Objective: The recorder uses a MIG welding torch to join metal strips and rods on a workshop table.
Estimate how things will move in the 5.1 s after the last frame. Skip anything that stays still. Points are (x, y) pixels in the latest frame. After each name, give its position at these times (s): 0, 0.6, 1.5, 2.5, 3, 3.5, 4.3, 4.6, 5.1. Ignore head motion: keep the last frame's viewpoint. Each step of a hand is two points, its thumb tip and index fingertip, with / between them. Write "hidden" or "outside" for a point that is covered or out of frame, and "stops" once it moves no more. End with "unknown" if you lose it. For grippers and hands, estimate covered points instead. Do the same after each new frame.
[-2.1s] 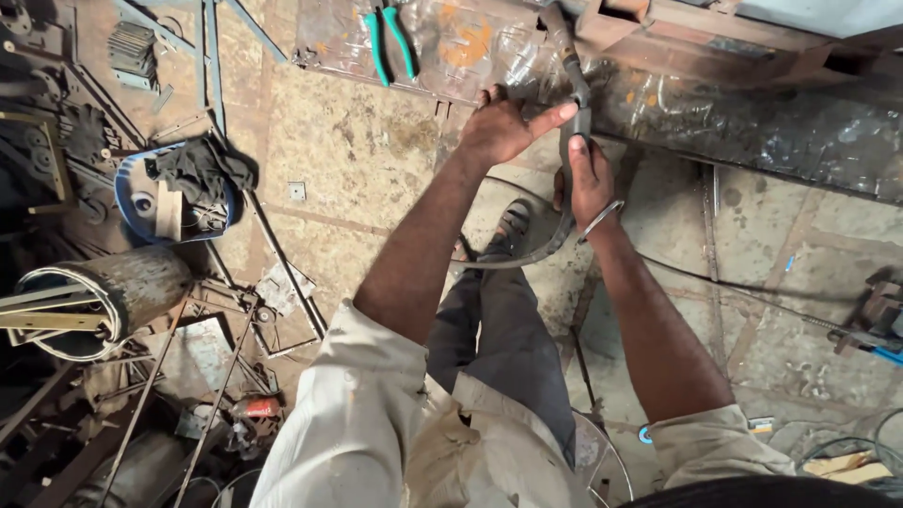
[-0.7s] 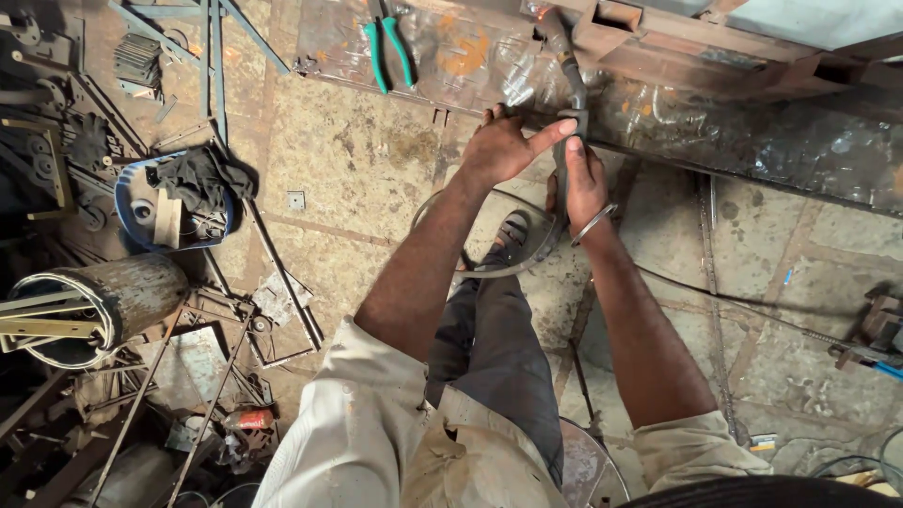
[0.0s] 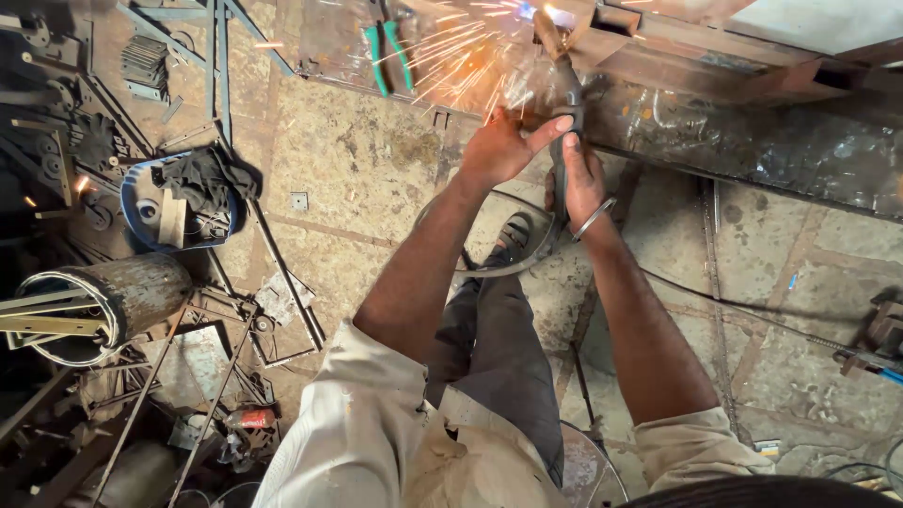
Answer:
left hand: (566, 127)/(515, 139) (565, 129)/(516, 143) (567, 128)/(517, 152) (567, 130)/(518, 163) (567, 127)/(521, 156) (566, 141)/(528, 126) (565, 130)/(513, 152) stops

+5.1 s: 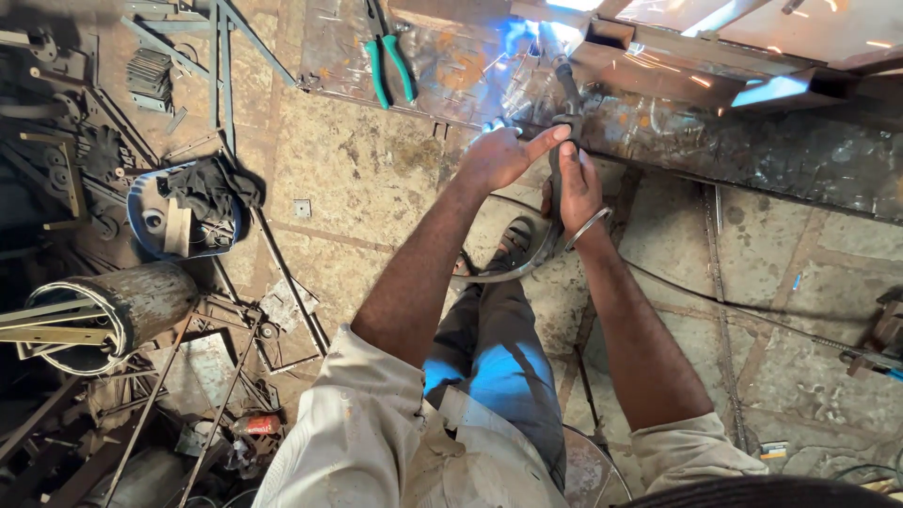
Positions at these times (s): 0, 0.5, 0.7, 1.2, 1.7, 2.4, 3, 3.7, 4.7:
MIG welding torch: (569, 126) (571, 134) (571, 129) (568, 128) (568, 127) (567, 128) (565, 132) (564, 175) hidden
left hand: (562, 135)/(513, 159) (563, 148)/(512, 163) (563, 142)/(510, 180) (564, 141)/(526, 148) (560, 139)/(518, 161) (561, 141)/(509, 162) (556, 143)/(508, 169) (528, 172)/(502, 147) (398, 262)/(384, 249)
right hand: (572, 145)/(549, 157) (570, 156)/(549, 161) (572, 148)/(549, 153) (571, 147)/(548, 157) (569, 147)/(547, 153) (568, 147)/(545, 157) (566, 154)/(545, 163) (557, 201)/(542, 216) unknown

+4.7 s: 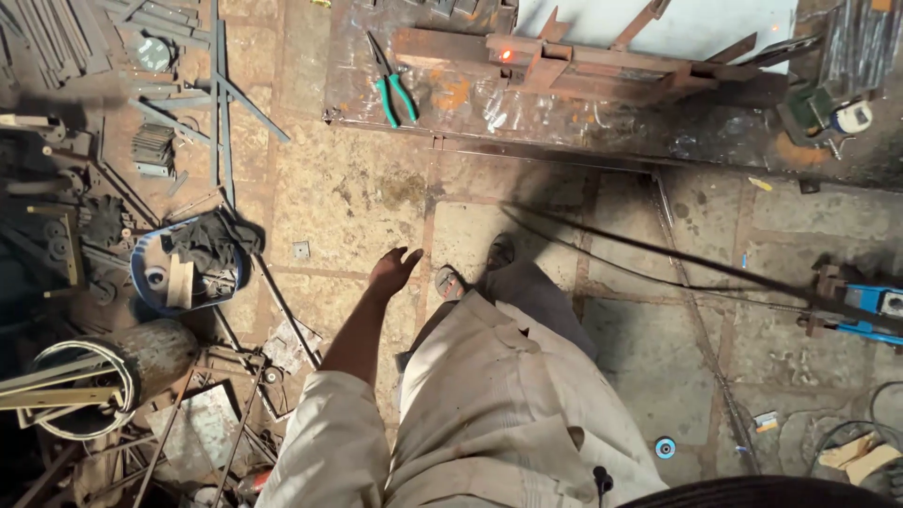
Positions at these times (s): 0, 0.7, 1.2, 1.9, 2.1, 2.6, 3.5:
MIG welding torch: hidden (719, 273) (743, 267) (770, 259) (761, 256) (765, 257) outside
left hand: (420, 253)/(402, 250) (394, 280)/(375, 285) (467, 203)/(446, 201) (452, 171)/(432, 172) (459, 162)/(433, 162) (447, 170)/(420, 173) (431, 233)/(408, 237)

